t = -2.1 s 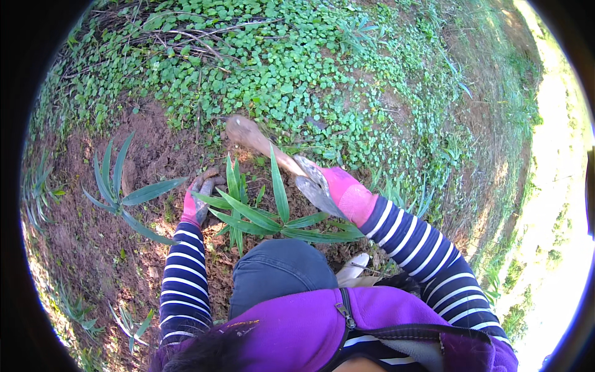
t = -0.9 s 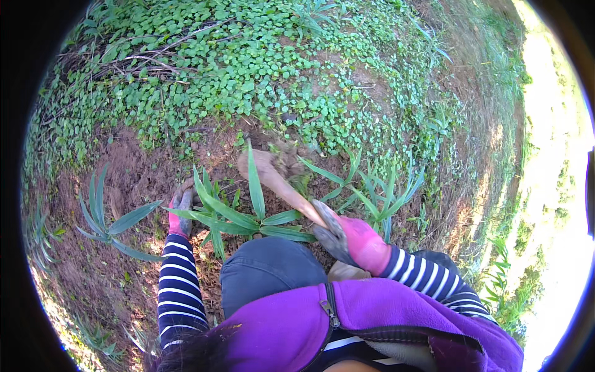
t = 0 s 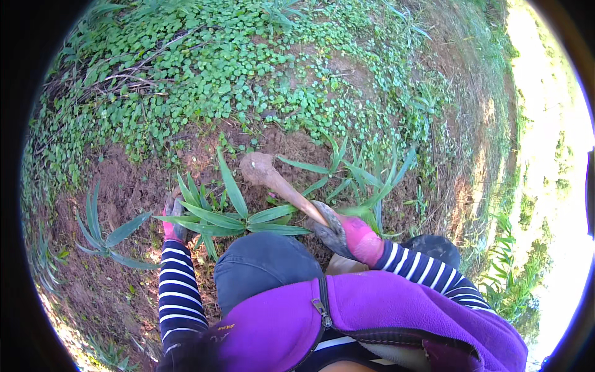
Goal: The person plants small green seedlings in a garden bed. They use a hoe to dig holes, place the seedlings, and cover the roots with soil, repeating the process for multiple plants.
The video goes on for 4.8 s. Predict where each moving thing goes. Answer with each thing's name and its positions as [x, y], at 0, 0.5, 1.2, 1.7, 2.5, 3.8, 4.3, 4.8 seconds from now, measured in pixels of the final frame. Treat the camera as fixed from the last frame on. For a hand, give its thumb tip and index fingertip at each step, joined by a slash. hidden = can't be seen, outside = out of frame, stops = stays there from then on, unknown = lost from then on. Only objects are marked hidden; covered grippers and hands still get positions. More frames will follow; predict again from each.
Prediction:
wooden-handled hoe: [286, 191] [299, 171] [424, 142] [399, 191] stops
bunch of uprooted weeds: hidden hidden [284, 147] [284, 146] [288, 139] [249, 144] [223, 151] [172, 130]
left hand: [177, 197]/[180, 190] [177, 198]/[179, 188] [234, 125]/[234, 125] [284, 140]/[285, 149] [283, 148]/[289, 150] [229, 139]/[233, 127] [215, 168]/[237, 157] [159, 129]/[162, 118]
right hand: [315, 230]/[314, 199] [310, 204]/[310, 196] [434, 177]/[419, 173] [403, 208]/[400, 211] [402, 204]/[401, 212] stops

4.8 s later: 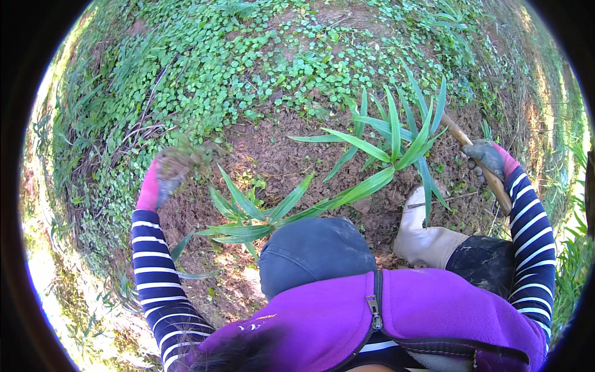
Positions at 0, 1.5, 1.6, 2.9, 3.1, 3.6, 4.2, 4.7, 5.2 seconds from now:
wooden-handled hoe: [457, 133] [460, 137] [459, 135] [459, 127] [459, 127] [461, 130] [455, 133] [319, 6] [218, 194]
bunch of uprooted weeds: [186, 158] [233, 174] [234, 171] [220, 272] [240, 243] [267, 260] [234, 241] [241, 256] [288, 310]
left hand: [177, 161]/[179, 149] [230, 183]/[239, 163] [227, 178]/[233, 165] [212, 280]/[212, 272] [249, 249]/[249, 239] [263, 272]/[264, 257] [246, 263]/[243, 255] [234, 265]/[239, 261] [281, 326]/[284, 316]
right hand: [465, 147]/[466, 155] [463, 146]/[464, 150] [463, 147]/[464, 151] [466, 136]/[468, 142] [463, 131]/[464, 136] [462, 135]/[462, 139] [457, 143]/[461, 148] [381, 65]/[363, 61] [243, 198]/[253, 200]

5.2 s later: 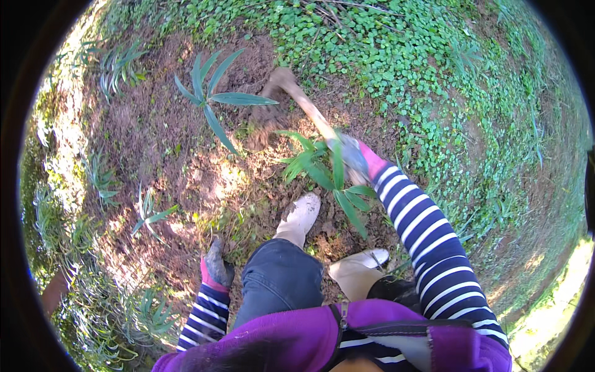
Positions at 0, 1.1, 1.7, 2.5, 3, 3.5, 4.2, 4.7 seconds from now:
wooden-handled hoe: [311, 112] [461, 159] [522, 257] hidden outside outside [505, 315] [472, 220]
bunch of uprooted weeds: [232, 232] [194, 284] [357, 363] hidden hidden hidden hidden hidden
left hand: [215, 239]/[224, 233] [179, 299]/[182, 283] [197, 285]/[210, 251] [42, 261]/[47, 244] unknown
right hand: [326, 139]/[322, 144] [438, 228]/[430, 227] [457, 332]/[446, 332] unknown

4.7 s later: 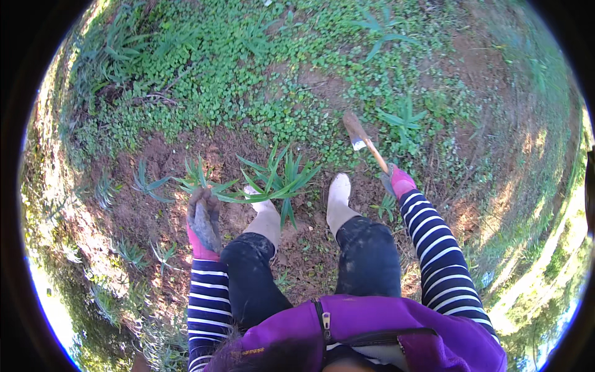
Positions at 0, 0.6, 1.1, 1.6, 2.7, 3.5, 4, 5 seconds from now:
wooden-handled hoe: [370, 147] [361, 133] [327, 139] [342, 143] [363, 126] [385, 150] [386, 158] [388, 173]
left hand: [199, 202]/[200, 190] [177, 166]/[186, 143] [177, 180]/[182, 156] [199, 152]/[211, 129] [197, 157]/[206, 134] [186, 171]/[196, 150] [162, 168]/[162, 155] [166, 154]/[167, 142]
right hand: [385, 169]/[389, 168] [374, 147]/[377, 143] [343, 153]/[345, 151] [353, 164]/[353, 163] [368, 149]/[371, 151] [382, 162]/[384, 167] [383, 177]/[384, 179] [382, 198]/[385, 198]

